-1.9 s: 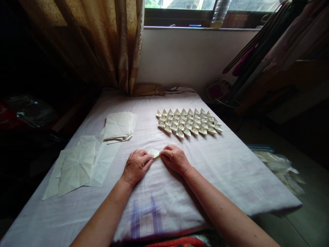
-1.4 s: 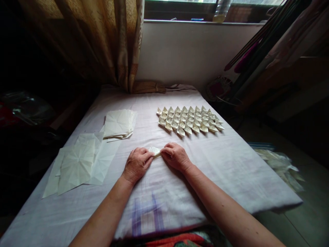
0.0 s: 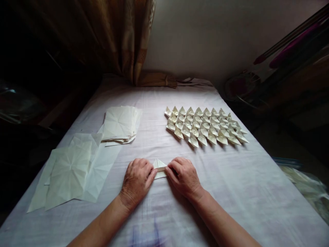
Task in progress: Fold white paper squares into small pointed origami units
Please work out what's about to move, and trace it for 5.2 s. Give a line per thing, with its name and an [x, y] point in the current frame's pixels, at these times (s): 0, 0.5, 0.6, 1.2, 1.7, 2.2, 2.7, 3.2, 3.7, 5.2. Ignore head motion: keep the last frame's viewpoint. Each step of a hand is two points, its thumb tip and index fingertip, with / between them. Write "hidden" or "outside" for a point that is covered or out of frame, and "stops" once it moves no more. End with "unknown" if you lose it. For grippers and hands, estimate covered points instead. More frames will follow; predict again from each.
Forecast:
small folded white paper: [160, 169] [158, 168] [158, 168] [160, 169] [158, 169] [160, 169] [165, 161] [157, 153] [154, 164] [154, 162]
left hand: [155, 170]/[152, 173] [153, 168]/[151, 169] [153, 168]/[151, 167] [152, 169]/[153, 169] [148, 170]/[149, 170] [155, 169]/[158, 160] [164, 162]/[162, 161] [151, 153]/[155, 152] [147, 170]/[149, 170] [144, 165]/[144, 166]
right hand: [167, 167]/[169, 171] [166, 164]/[171, 171] [167, 164]/[171, 170] [169, 165]/[167, 165] [169, 165]/[171, 152] [169, 165]/[170, 154] [168, 167]/[172, 152] [163, 152]/[160, 153] [162, 167]/[159, 169] [164, 160]/[165, 160]

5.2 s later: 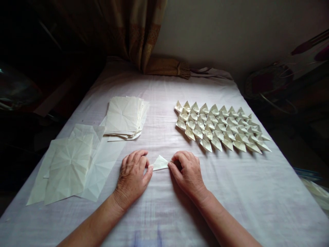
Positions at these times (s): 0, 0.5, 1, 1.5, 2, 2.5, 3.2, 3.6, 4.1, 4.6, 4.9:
small folded white paper: [160, 163] [160, 162] [161, 164] [161, 164] [161, 163] [165, 167] [166, 170] [166, 173] [164, 166] stops
left hand: [149, 166]/[149, 167] [150, 167]/[152, 167] [154, 166]/[153, 167] [149, 167]/[148, 169] [156, 167]/[157, 158] [152, 169]/[160, 169] [158, 167]/[162, 167] [159, 168]/[163, 170] [148, 156]/[149, 153] [155, 162]/[152, 160] [154, 164]/[156, 163]
right hand: [172, 162]/[173, 163] [161, 164]/[168, 165] [173, 162]/[176, 162] [174, 163]/[175, 163] [173, 165]/[172, 160] [184, 161]/[177, 157] [173, 170]/[170, 173] [172, 171]/[170, 172] [177, 167]/[176, 171] [176, 167]/[171, 167] [176, 167]/[175, 162]

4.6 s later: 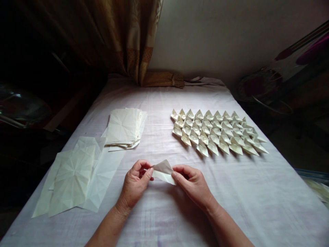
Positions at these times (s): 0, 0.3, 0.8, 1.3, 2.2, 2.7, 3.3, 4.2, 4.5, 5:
small folded white paper: [163, 172] [164, 171] [163, 170] [160, 165] [158, 165] [157, 162] [155, 160] [156, 162] stops
left hand: [153, 169]/[151, 167] [152, 171]/[154, 170] [143, 178]/[155, 168] [149, 170]/[152, 170] [148, 164]/[144, 166] [148, 167]/[144, 165] [145, 163]/[146, 163] [146, 165]/[149, 161] [149, 168]/[151, 163] [149, 169]/[151, 162]
right hand: [173, 173]/[169, 173] [173, 172]/[172, 168] [178, 176]/[171, 173] [172, 172]/[168, 173] [170, 170]/[168, 168] [166, 169]/[166, 165] [164, 163]/[163, 162] [164, 166]/[162, 164] stops

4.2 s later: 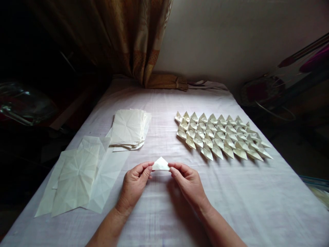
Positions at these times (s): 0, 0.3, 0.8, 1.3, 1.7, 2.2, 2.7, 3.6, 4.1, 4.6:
small folded white paper: [161, 165] [162, 166] [162, 166] [160, 165] [161, 165] [155, 167] [154, 165] [162, 169] [162, 168] [157, 168]
left hand: [152, 167]/[154, 164] [155, 171]/[156, 166] [154, 171]/[155, 165] [153, 172]/[155, 165] [152, 170]/[154, 163] [151, 170]/[155, 164] [159, 172]/[158, 163] [158, 176]/[157, 163] [153, 165]/[157, 166] [150, 167]/[154, 167]
right hand: [170, 169]/[167, 166] [171, 171]/[169, 167] [170, 170]/[168, 167] [169, 169]/[165, 167] [169, 168]/[167, 165] [164, 173]/[157, 171] [161, 172]/[153, 170] [168, 162]/[166, 165] [171, 164]/[163, 160] [162, 174]/[157, 172]

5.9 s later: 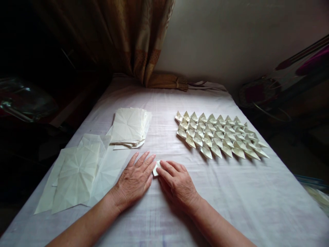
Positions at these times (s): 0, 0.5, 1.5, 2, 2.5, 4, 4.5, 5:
small folded white paper: [157, 169] [160, 169] [159, 167] [158, 168] [158, 167] [163, 165] stops
left hand: [153, 175]/[157, 164] [155, 179]/[160, 165] [149, 186]/[161, 175] [149, 187]/[161, 176] [151, 189]/[162, 175] [157, 182]/[163, 168] [160, 170]/[162, 158] [160, 185]/[164, 170]
right hand: [163, 177]/[157, 169] [162, 174]/[161, 161] [165, 184]/[162, 167] [162, 179]/[161, 162] [166, 181]/[163, 167] [165, 185]/[161, 172] stops

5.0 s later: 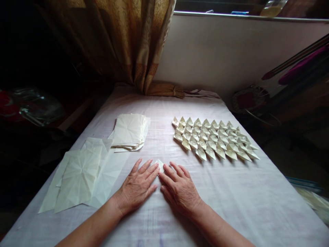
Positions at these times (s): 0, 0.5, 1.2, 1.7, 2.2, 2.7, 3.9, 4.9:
small folded white paper: [159, 166] [158, 167] [158, 166] [158, 167] [164, 168] [163, 167] [159, 168] [160, 174]
left hand: [158, 185]/[161, 171] [156, 186]/[162, 174] [157, 188]/[162, 174] [157, 188]/[162, 174] [160, 176]/[161, 173] [161, 175]/[165, 172] [153, 171]/[153, 172] [155, 168]/[154, 172]
right hand: [164, 185]/[159, 173] [162, 176]/[160, 163] [169, 179]/[166, 166] [166, 178]/[164, 166] [170, 172]/[166, 168] [169, 172]/[165, 173] [163, 174]/[161, 172] [168, 169]/[168, 173]

